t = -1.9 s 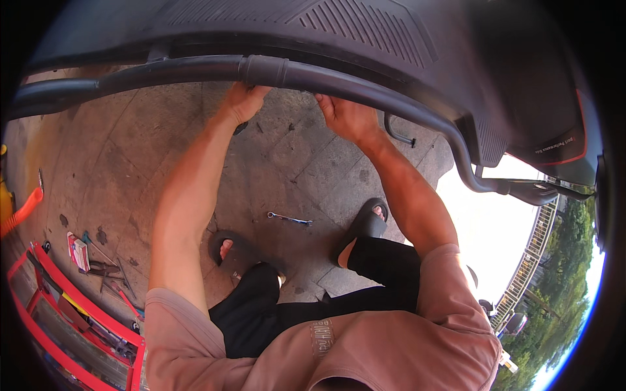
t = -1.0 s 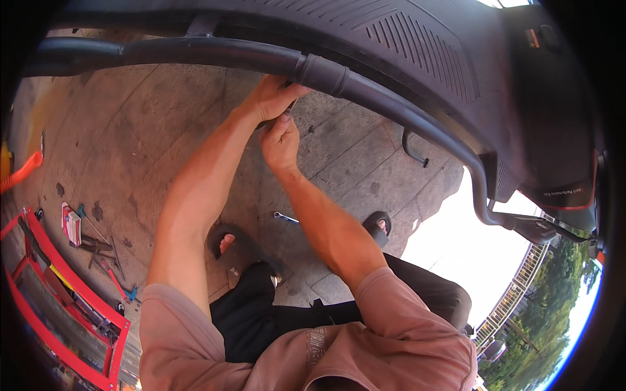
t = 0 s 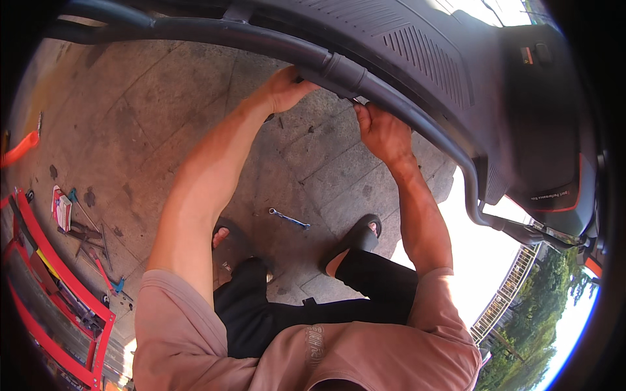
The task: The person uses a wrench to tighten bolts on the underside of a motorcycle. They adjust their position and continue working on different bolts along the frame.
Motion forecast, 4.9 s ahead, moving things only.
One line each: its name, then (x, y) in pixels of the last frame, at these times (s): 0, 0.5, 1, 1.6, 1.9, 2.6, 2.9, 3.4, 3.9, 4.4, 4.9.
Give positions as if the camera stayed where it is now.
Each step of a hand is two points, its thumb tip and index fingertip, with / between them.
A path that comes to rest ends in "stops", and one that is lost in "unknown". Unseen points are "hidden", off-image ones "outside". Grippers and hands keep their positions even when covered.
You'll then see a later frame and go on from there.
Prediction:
large silver ratcheting wrench: (358, 101) (349, 105) (302, 103) (337, 99) (354, 96) (306, 100) (336, 102) (352, 101) (315, 104) (323, 102) (353, 99)
left hand: (325, 83)/(314, 76) (325, 88)/(314, 80) (314, 84)/(304, 81) (315, 74)/(309, 67) (315, 72)/(310, 62) (313, 79)/(304, 82) (316, 78)/(305, 80) (326, 81)/(313, 70) (326, 85)/(315, 73) stops
right hand: (357, 106)/(365, 102) (352, 113)/(356, 112) (297, 111)/(289, 122) (339, 109)/(342, 120) (356, 102)/(365, 112) (301, 109)/(295, 122) (341, 109)/(345, 120) (357, 108)/(366, 119) (307, 113)/(299, 127) (320, 110)/(317, 125) (356, 104)/(364, 113)

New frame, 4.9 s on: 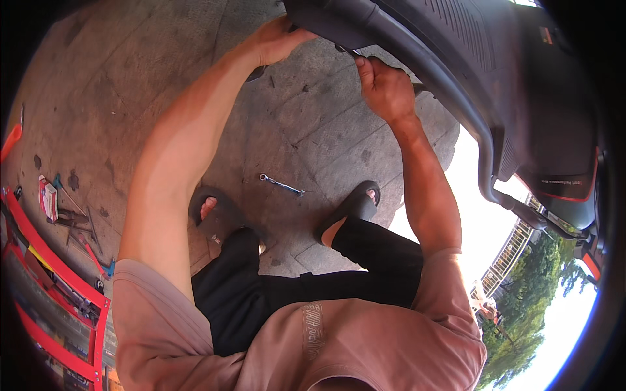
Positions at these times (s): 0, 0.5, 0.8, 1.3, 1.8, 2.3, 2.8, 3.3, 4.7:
large silver ratcheting wrench: (353, 55) (308, 56) (317, 56) (356, 54) (311, 58) (359, 55) (337, 60) (331, 58) (360, 55)
right hand: (357, 60)/(365, 70) (303, 65)/(294, 80) (311, 68)/(309, 83) (360, 58)/(368, 66) (308, 67)/(299, 83) (355, 61)/(361, 71) (340, 69)/(342, 82) (335, 66)/(336, 80) (365, 59)/(372, 66)

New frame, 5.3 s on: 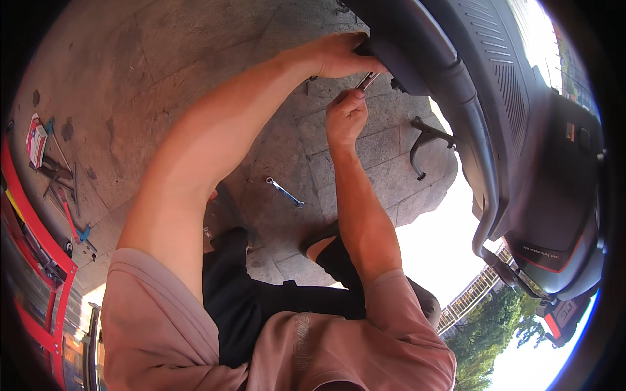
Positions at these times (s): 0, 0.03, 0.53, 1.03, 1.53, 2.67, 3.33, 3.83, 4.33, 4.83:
large silver ratcheting wrench: (366, 83) (365, 83) (418, 103) (428, 110) (423, 108) (419, 101) (406, 104) (372, 88) (377, 87) (397, 94)
black side kickstand with spring: (363, 48) (364, 48) (378, 56) (376, 61) (381, 54) (364, 64) (353, 65) (351, 65) (353, 66) (347, 79)
left hand: (388, 73)/(367, 50) (388, 72)/(366, 51) (399, 80)/(373, 60) (383, 80)/(378, 68) (385, 62)/(394, 54) (384, 55)/(388, 45) (382, 54)/(391, 44) (391, 55)/(391, 50) (394, 60)/(389, 48) (393, 67)/(391, 47)
right hand: (361, 91)/(345, 102) (356, 89)/(339, 100) (419, 113)/(414, 119) (428, 120)/(430, 142) (422, 117)/(422, 135) (425, 118)/(425, 138) (404, 117)/(399, 129) (367, 94)/(341, 110) (370, 88)/(347, 109) (385, 104)/(374, 124)

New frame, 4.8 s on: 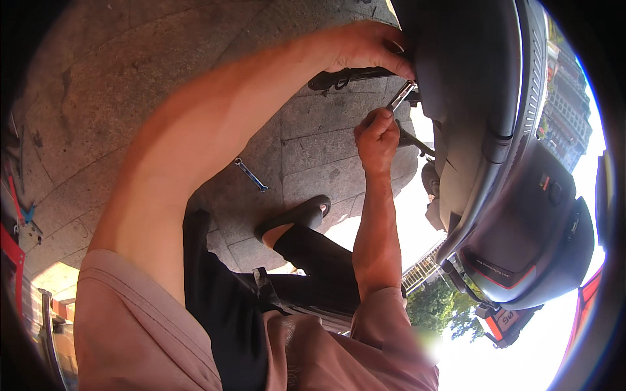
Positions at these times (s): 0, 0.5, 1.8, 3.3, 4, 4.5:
large silver ratcheting wrench: (397, 101) (390, 95) (376, 92) (377, 84) (394, 97) (415, 108)
black side kickstand with spring: (357, 74) (393, 53) (395, 56) (400, 56) (397, 55) (395, 52)
left hand: (415, 81)/(411, 58) (417, 84)/(380, 62) (418, 92)/(378, 68) (421, 88)/(379, 71) (419, 87)/(377, 68) (417, 88)/(375, 64)
right hand: (382, 107)/(364, 123) (375, 101)/(358, 116) (372, 94)/(335, 100) (373, 82)/(332, 86) (380, 97)/(363, 113) (415, 118)/(404, 130)

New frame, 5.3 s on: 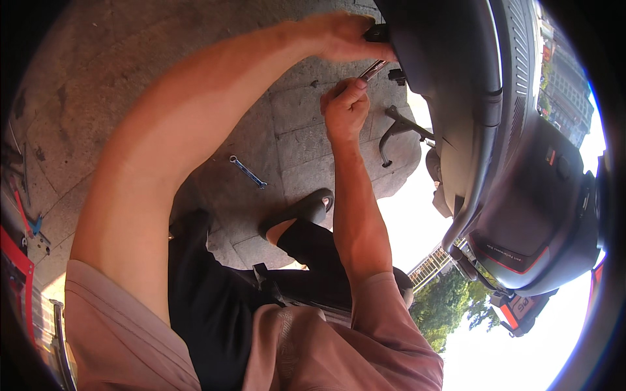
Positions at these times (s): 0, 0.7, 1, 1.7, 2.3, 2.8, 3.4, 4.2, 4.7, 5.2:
large silver ratcheting wrench: (370, 73) (382, 83) (353, 64) (403, 85) (370, 79) (381, 81) (385, 86) (401, 91) (357, 73) (395, 91)
right hand: (355, 79)/(333, 96) (373, 95)/(356, 108) (346, 63)/(303, 74) (400, 98)/(395, 105) (359, 87)/(332, 102) (368, 86)/(352, 105) (380, 94)/(364, 108) (400, 104)/(391, 113) (341, 80)/(313, 89) (396, 105)/(385, 112)

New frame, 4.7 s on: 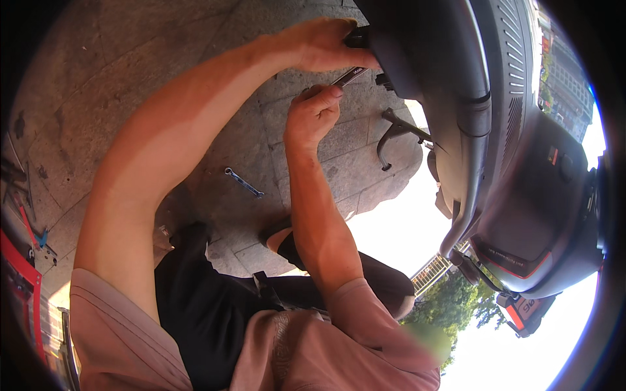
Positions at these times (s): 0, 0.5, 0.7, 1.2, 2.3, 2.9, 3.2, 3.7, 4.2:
large silver ratcheting wrench: (345, 79) (386, 96) (375, 89) (397, 94) (384, 110) (287, 158) stops
black side kickstand with spring: (355, 38) (359, 39) (360, 39) (361, 38) (356, 41) (344, 38) (354, 45) (354, 55) (353, 55)
left hand: (378, 67)/(347, 47) (385, 76)/(350, 48) (388, 74)/(349, 51) (387, 74)/(349, 51) (370, 89)/(359, 50) (357, 65)/(334, 42) (353, 62)/(345, 48) (339, 69)/(337, 48) (341, 66)/(339, 44)
right hand: (329, 87)/(303, 98) (388, 110)/(377, 117) (371, 99)/(353, 114) (404, 106)/(397, 117) (378, 119)/(364, 128) (344, 116)/(346, 107) (384, 51)/(386, 54) (401, 49)/(400, 55) (404, 48)/(399, 55)

